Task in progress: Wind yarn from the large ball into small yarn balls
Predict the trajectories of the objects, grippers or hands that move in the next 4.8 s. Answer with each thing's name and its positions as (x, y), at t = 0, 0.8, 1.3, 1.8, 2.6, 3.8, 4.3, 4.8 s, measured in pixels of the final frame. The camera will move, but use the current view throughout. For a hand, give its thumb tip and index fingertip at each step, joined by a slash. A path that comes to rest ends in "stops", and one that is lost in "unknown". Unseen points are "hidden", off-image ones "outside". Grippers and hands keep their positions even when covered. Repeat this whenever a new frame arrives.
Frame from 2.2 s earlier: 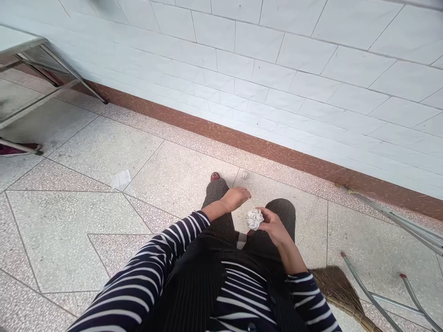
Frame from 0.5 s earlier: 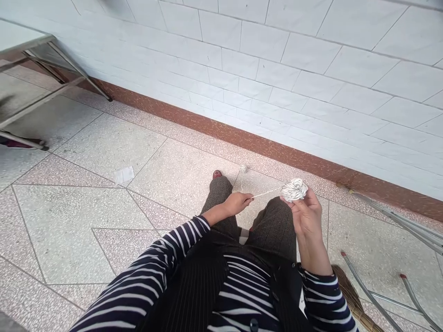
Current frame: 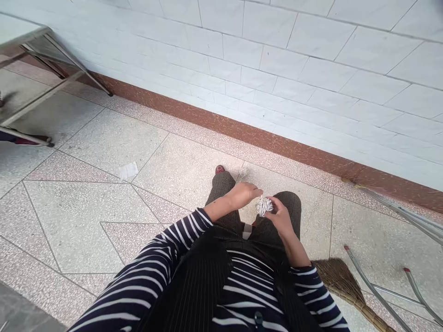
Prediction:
larger white yarn ball: (264, 206) (272, 206) (262, 220) (268, 211) (276, 199) (251, 193) (251, 204) (251, 199)
smaller white yarn ball: (244, 172) (244, 172) (244, 172) (244, 172) (244, 172) (244, 172) (257, 154) (265, 151)
left hand: (257, 196)/(259, 197) (258, 216)/(255, 219) (256, 206)/(254, 209) (260, 214)/(257, 216) (266, 213)/(264, 214) (255, 193)/(252, 196) (251, 200)/(252, 206) (252, 195)/(253, 200)
right hand: (264, 212)/(265, 199) (270, 212)/(275, 201) (262, 227)/(262, 211) unknown

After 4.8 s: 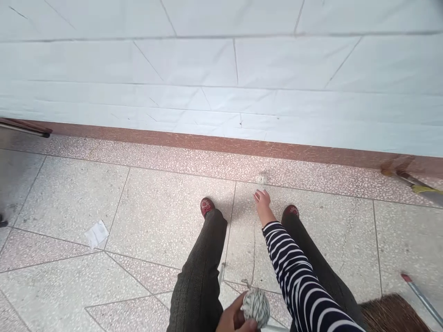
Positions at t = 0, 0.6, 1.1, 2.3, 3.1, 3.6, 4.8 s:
larger white yarn ball: (255, 308) (276, 306) outside outside outside outside outside
smaller white yarn ball: (262, 181) (276, 172) stops
left hand: (255, 317)/(259, 289) outside/(277, 289) outside outside (257, 317)/(268, 297) outside outside
right hand: (257, 188)/(257, 187) (292, 281)/(281, 254) outside outside outside outside outside

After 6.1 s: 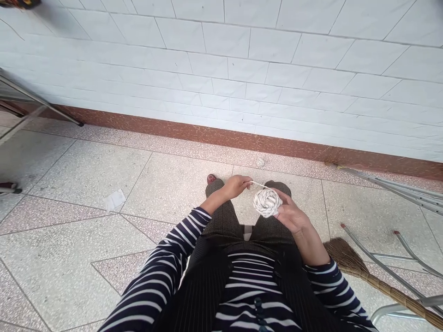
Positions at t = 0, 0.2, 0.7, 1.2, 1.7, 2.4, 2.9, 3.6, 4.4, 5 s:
larger white yarn ball: (267, 202) (277, 187) (261, 192) (282, 184) (256, 210) (262, 194) (282, 180) (262, 200) (254, 197) (279, 173)
left hand: (251, 183)/(248, 189) (254, 195)/(251, 202) (254, 193)/(253, 197) (251, 198)/(249, 204) (251, 190)/(249, 193) (255, 191)/(256, 193) (255, 196)/(252, 203) (251, 185)/(252, 186) (250, 184)/(252, 187) (254, 201)/(253, 204)
right hand: (273, 209)/(267, 191) (281, 191)/(280, 184) (258, 197)/(264, 188) (282, 189)/(285, 177) (262, 214)/(255, 200) (260, 200)/(264, 188) (280, 187)/(286, 174) (266, 209)/(263, 191) (256, 204)/(260, 194) (273, 177)/(283, 167)

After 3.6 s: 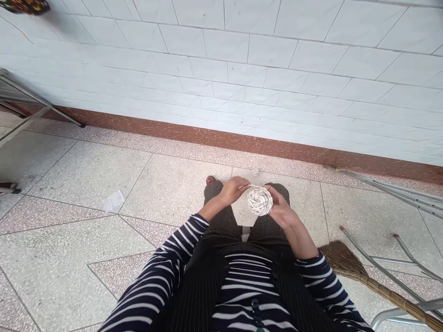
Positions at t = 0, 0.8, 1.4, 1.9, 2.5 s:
larger white yarn ball: (260, 201) (252, 198) (277, 174) (256, 205) hidden
left hand: (250, 186)/(251, 187) (249, 186)/(251, 188) (252, 203)/(252, 205) (251, 192)/(250, 195) (251, 194)/(246, 200)
right hand: (264, 210)/(261, 192) (254, 205)/(258, 195) (271, 178)/(281, 169) (259, 213)/(257, 197) unknown

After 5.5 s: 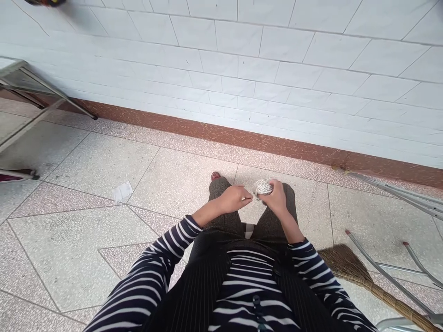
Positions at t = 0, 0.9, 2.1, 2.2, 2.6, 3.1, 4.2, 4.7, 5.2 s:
larger white yarn ball: (263, 188) (263, 188) (266, 186) (258, 194) (261, 197) (269, 186) (266, 181) (252, 203) (266, 200)
right hand: (259, 194)/(268, 183) (259, 195)/(265, 181) (262, 193)/(270, 180) (257, 201)/(260, 189) (263, 205)/(263, 188) (264, 192)/(274, 181) (261, 186)/(270, 178) (254, 209)/(252, 196) (268, 207)/(264, 190)

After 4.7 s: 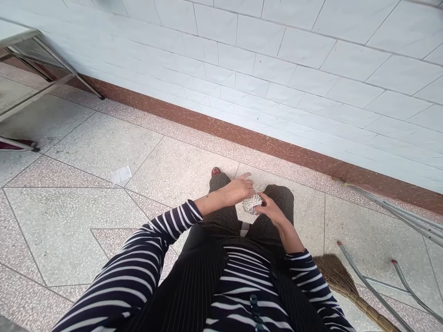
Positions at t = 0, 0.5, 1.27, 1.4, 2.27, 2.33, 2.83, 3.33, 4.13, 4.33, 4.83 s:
larger white yarn ball: (252, 203) (268, 202) (257, 194) (254, 201) (268, 182) (264, 186) (272, 182) (260, 190) (283, 183) (286, 175) (259, 198)
left hand: (254, 194)/(249, 198) (250, 191)/(249, 195) (250, 189)/(245, 194) (251, 186)/(249, 189) unknown
right hand: (253, 208)/(253, 196) (269, 208)/(266, 191) (256, 199)/(259, 189) (257, 204)/(255, 194) (262, 187)/(270, 177) (260, 192)/(266, 181) (274, 190)/(274, 174) (260, 194)/(264, 188) (285, 189)/(280, 175) (284, 178)/(291, 169) (263, 201)/(264, 194)

